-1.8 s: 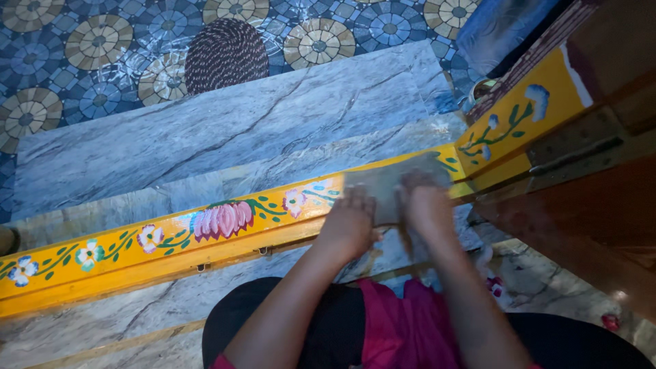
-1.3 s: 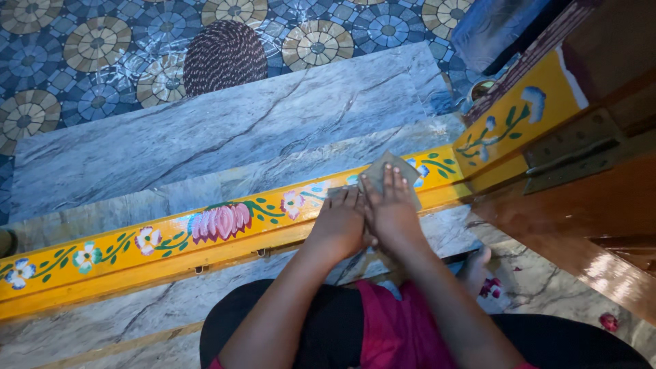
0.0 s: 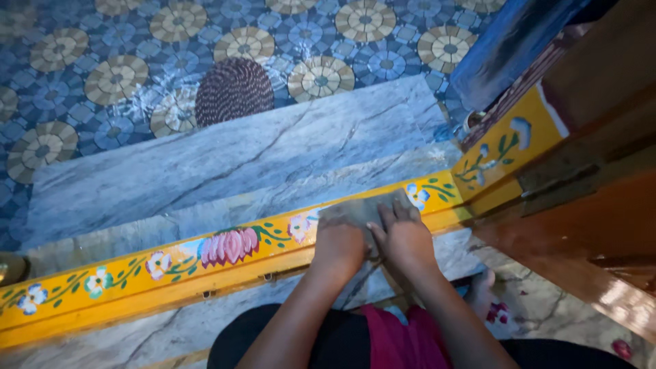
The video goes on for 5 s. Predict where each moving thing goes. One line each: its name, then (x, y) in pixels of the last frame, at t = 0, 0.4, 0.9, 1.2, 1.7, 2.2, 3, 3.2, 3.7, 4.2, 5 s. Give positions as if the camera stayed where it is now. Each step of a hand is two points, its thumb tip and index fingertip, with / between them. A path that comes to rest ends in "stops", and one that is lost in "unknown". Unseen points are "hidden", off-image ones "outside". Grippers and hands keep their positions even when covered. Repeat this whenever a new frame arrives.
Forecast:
grey cleaning cloth: (366, 214) (365, 213) (366, 217) (369, 225) (366, 232) (369, 230) (403, 219) (394, 243) (383, 211) (370, 212) (380, 211)
left hand: (365, 252)/(351, 242) (360, 237)/(349, 212) (353, 232)/(345, 209) (353, 249)/(346, 241) (319, 220)/(313, 212) (322, 218)/(325, 208) (358, 237)/(346, 235) (348, 230)/(335, 230) (367, 239)/(365, 207) (371, 245)/(355, 205) (384, 245)/(366, 225)
right hand: (373, 227)/(385, 207) (372, 234)/(375, 209) (378, 228)/(388, 205) (396, 222)/(398, 207) (406, 208)/(411, 197) (407, 201)/(410, 195) (455, 185)/(452, 189) (437, 187)/(443, 187) (375, 216)/(384, 189) (372, 217)/(393, 187) (390, 210)/(402, 186)

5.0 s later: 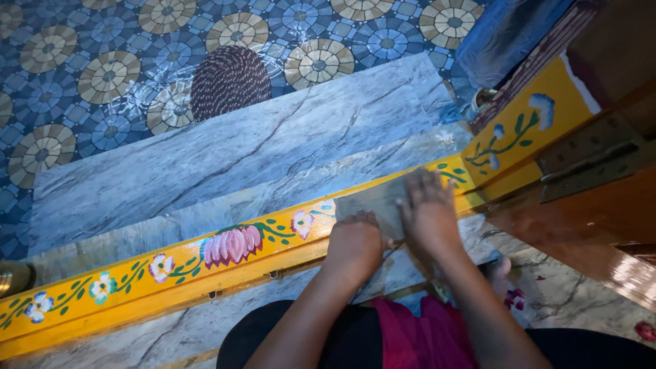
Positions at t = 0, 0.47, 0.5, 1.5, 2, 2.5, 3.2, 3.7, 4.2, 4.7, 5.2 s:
grey cleaning cloth: (383, 204) (377, 198) (390, 194) (367, 204) (363, 211) (362, 207) (362, 208) (362, 210) (363, 209) (363, 210) (363, 216)
left hand: (389, 241)/(369, 220) (348, 222)/(345, 209) (348, 221)/(346, 204) (357, 237)/(345, 202) (362, 227)/(348, 203) (364, 228)/(347, 205) (361, 231)/(348, 204) (361, 238)/(350, 208) (363, 246)/(349, 207) (369, 249)/(348, 205) (366, 249)/(346, 213)
right hand: (394, 202)/(406, 175) (380, 211)/(393, 178) (388, 204)/(405, 172) (362, 223)/(363, 191) (364, 221)/(377, 192) (365, 222)/(376, 193) (365, 221)/(377, 193) (368, 218)/(377, 193) (369, 216)/(377, 194) (371, 213)/(379, 192) (376, 216)/(386, 205)

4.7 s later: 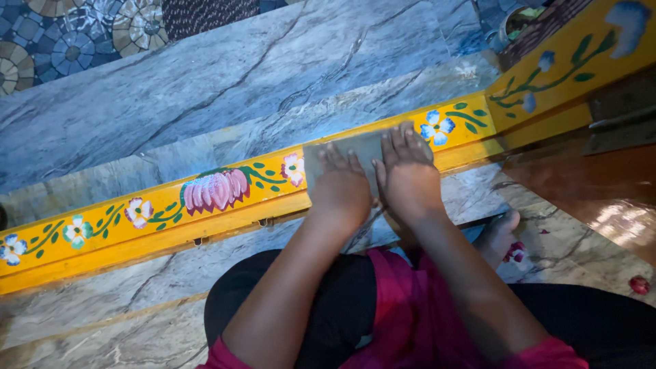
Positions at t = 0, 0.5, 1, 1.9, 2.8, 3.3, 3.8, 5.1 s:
grey cleaning cloth: (367, 156) (367, 163) (368, 157) (385, 160) (357, 167) (372, 168) (369, 170) (398, 181)
left hand: (372, 200)/(350, 151) (369, 199)/(348, 159) (357, 177)/(350, 144) (352, 171)/(352, 149) (356, 176)/(355, 143) (327, 167)/(323, 155) (330, 166)/(331, 159) (373, 196)/(375, 174)
right hand: (376, 160)/(387, 136) (382, 163)/(394, 151) (379, 166)/(395, 139) (372, 170)/(374, 138) (355, 193)/(348, 156) (401, 150)/(399, 122) (391, 147)/(403, 126) (417, 155)/(420, 149)

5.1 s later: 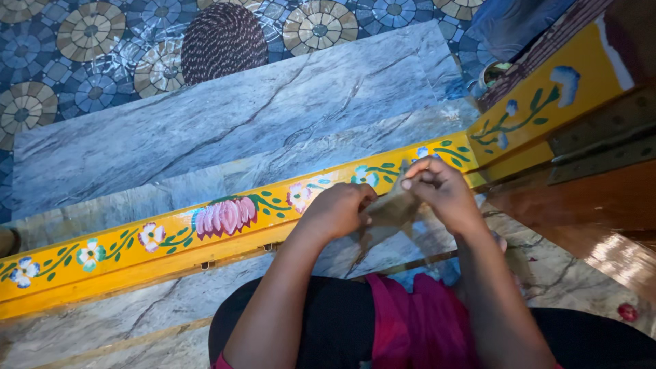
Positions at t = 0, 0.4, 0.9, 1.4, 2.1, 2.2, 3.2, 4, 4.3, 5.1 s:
grey cleaning cloth: (393, 208) (405, 192) (425, 176) (431, 168) (398, 146) (395, 142) (373, 179) (400, 173) (420, 164) (382, 181)
left hand: (369, 222)/(371, 202) (376, 207)/(369, 203) (372, 194)/(365, 208) (386, 200)/(388, 187) (337, 158)/(335, 132) (332, 156)/(331, 133) (357, 208)/(352, 178) (393, 231)/(380, 181) (389, 224)/(369, 175) (371, 229)/(359, 182)
right hand: (408, 185)/(411, 180) (434, 172)/(428, 156) (462, 166)/(464, 149) (476, 160)/(479, 144) (454, 156)/(467, 126) (452, 157)/(465, 126) (375, 194)/(371, 173) (385, 185)/(397, 166) (394, 176)/(425, 146) (365, 197)/(364, 164)

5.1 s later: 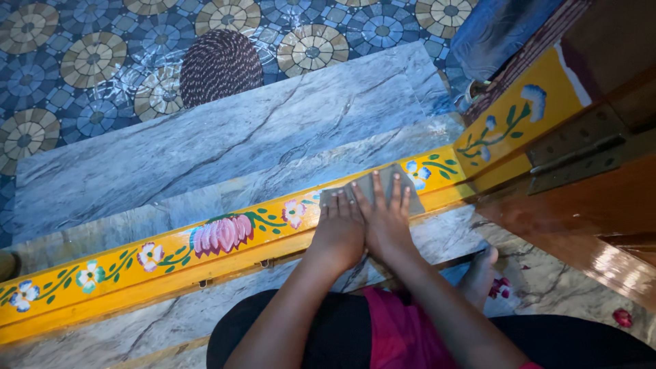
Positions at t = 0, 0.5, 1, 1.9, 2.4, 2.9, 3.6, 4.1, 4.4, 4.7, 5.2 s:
grey cleaning cloth: (373, 196) (380, 195) (366, 195) (369, 195) (368, 194) (373, 192) (379, 191) (366, 193) (417, 175) (362, 195) (383, 189)
left hand: (364, 243)/(351, 197) (362, 226)/(352, 190) (369, 242)/(356, 205) (359, 222)/(353, 220) (357, 223)/(355, 196) (354, 215)/(349, 187) (361, 226)/(355, 192) (355, 225)/(348, 188) (372, 241)/(353, 194) (366, 236)/(352, 188) (371, 239)/(351, 192)
right hand: (357, 212)/(355, 180) (361, 216)/(367, 176) (375, 209)/(377, 187) (381, 206)/(383, 184) (377, 214)/(379, 182) (390, 214)/(390, 179) (371, 212)/(371, 183) (361, 215)/(354, 185) (393, 191)/(413, 155) (357, 232)/(356, 186) (366, 223)/(368, 179)

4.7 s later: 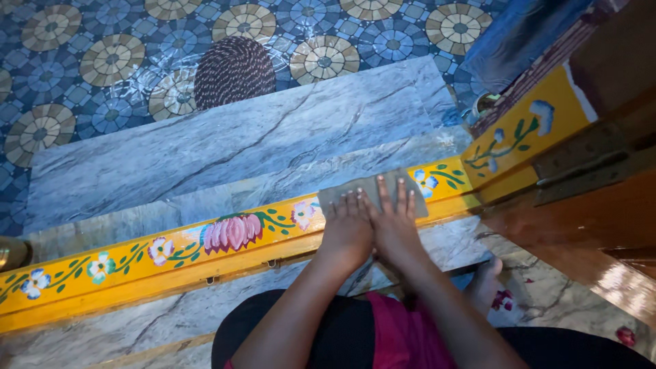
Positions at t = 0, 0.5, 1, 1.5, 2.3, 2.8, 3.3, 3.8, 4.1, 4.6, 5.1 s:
grey cleaning cloth: (371, 198) (391, 192) (409, 191) (377, 202) (376, 203) (378, 199) (375, 202) (375, 197) (375, 197) (374, 203) (378, 197)
left hand: (373, 238)/(361, 190) (378, 241)/(360, 194) (373, 242)/(358, 194) (359, 223)/(355, 193) (369, 236)/(362, 205) (369, 223)/(364, 198) (367, 235)/(362, 213) (378, 239)/(361, 200) (380, 240)/(361, 201) (378, 243)/(357, 214) (381, 243)/(361, 203)
right hand: (364, 235)/(365, 188) (374, 225)/(377, 182) (386, 219)/(396, 173) (389, 210)/(394, 191) (383, 211)/(387, 188) (381, 218)/(379, 192) (378, 215)/(382, 194) (380, 213)/(384, 190) (382, 210)/(387, 190) (383, 210)/(390, 193) (385, 210)/(394, 193)

